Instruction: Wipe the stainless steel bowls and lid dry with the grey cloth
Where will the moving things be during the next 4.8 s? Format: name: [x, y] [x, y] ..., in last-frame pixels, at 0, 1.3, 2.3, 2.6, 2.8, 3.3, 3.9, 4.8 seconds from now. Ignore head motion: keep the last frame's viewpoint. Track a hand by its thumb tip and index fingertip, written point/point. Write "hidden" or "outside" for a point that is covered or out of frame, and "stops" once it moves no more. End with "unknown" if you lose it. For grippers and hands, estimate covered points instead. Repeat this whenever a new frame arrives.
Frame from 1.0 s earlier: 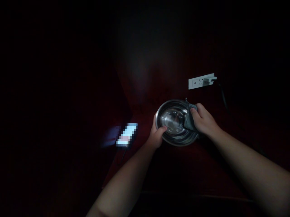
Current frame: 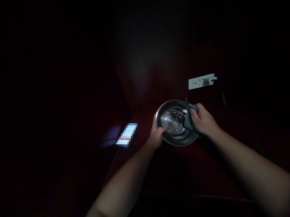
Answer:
stainless steel bowl: [177, 123] [178, 125] [179, 125] [179, 126] [180, 126] [181, 129] stops
left hand: [166, 127]/[161, 111] [165, 126]/[163, 112] [165, 127]/[164, 112] [165, 127]/[164, 112] [165, 127]/[164, 112] [166, 128]/[168, 113] stops

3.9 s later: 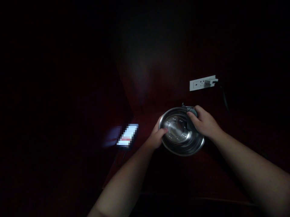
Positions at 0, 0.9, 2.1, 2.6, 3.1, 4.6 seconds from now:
stainless steel bowl: [182, 131] [182, 131] [181, 125] [180, 123] [178, 123] [176, 117]
grey cloth: [190, 118] [191, 117] [193, 119] [193, 121] [192, 121] [191, 124]
left hand: [169, 130]/[168, 114] [169, 129]/[169, 114] [172, 132]/[166, 113] [172, 131]/[162, 112] [169, 129]/[162, 111] [170, 131]/[171, 123]

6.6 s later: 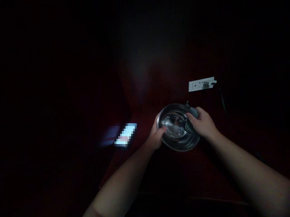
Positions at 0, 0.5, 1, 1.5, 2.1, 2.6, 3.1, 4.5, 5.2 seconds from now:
right hand: [185, 114]/[191, 116] [186, 114]/[190, 116] [188, 112]/[192, 115] [188, 114]/[192, 116] [187, 112]/[191, 115] [186, 113]/[190, 116] [186, 112]/[191, 116] [191, 110]/[195, 116] [190, 111]/[194, 116]

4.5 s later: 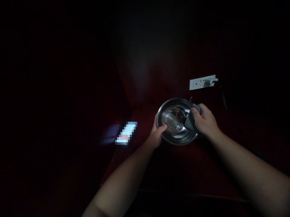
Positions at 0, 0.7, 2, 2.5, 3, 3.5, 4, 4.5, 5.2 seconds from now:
left hand: [168, 124]/[162, 111] [164, 122]/[164, 115] [162, 120]/[163, 113] [161, 120]/[165, 114] [162, 122]/[164, 113] [160, 123]/[165, 114] [158, 123]/[165, 116] stops

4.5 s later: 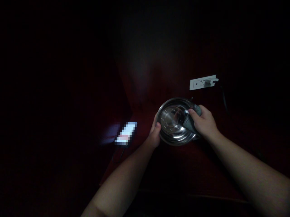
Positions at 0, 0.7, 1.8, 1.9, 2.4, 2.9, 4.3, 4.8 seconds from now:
left hand: [158, 123]/[165, 117] [157, 121]/[164, 116] [159, 117]/[164, 113] [160, 118]/[166, 113] [159, 118]/[166, 115] [152, 116]/[161, 110] [163, 121]/[161, 113] [172, 129]/[158, 108]

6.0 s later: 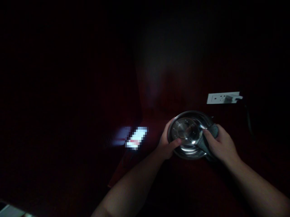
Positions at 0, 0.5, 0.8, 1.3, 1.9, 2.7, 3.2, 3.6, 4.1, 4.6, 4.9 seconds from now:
stainless steel bowl: [192, 135] [194, 143] [196, 144] [198, 148] [196, 148] [199, 133] [200, 142] [195, 134] [192, 135] [190, 133] [189, 134]
grey cloth: [208, 138] [211, 133] [212, 131] [213, 133] [211, 137] [217, 135] [218, 132] [211, 137] [211, 135] [208, 132] [213, 128]
left hand: [182, 140]/[176, 118] [182, 139]/[183, 123] [182, 140]/[185, 124] [185, 144]/[189, 127] [183, 141]/[189, 127] [185, 139]/[176, 119] [190, 150]/[181, 122] [190, 152]/[175, 120] [184, 144]/[174, 122] [180, 139]/[171, 121] [178, 137]/[171, 123]
right hand: [203, 130]/[205, 129] [203, 130]/[207, 131] [204, 131]/[210, 133] [205, 133]/[211, 134] [212, 137]/[216, 136] [213, 133]/[221, 133] [215, 132]/[219, 133] [213, 131]/[214, 131] [211, 130]/[213, 129] [212, 125]/[208, 123] [218, 124]/[214, 120]

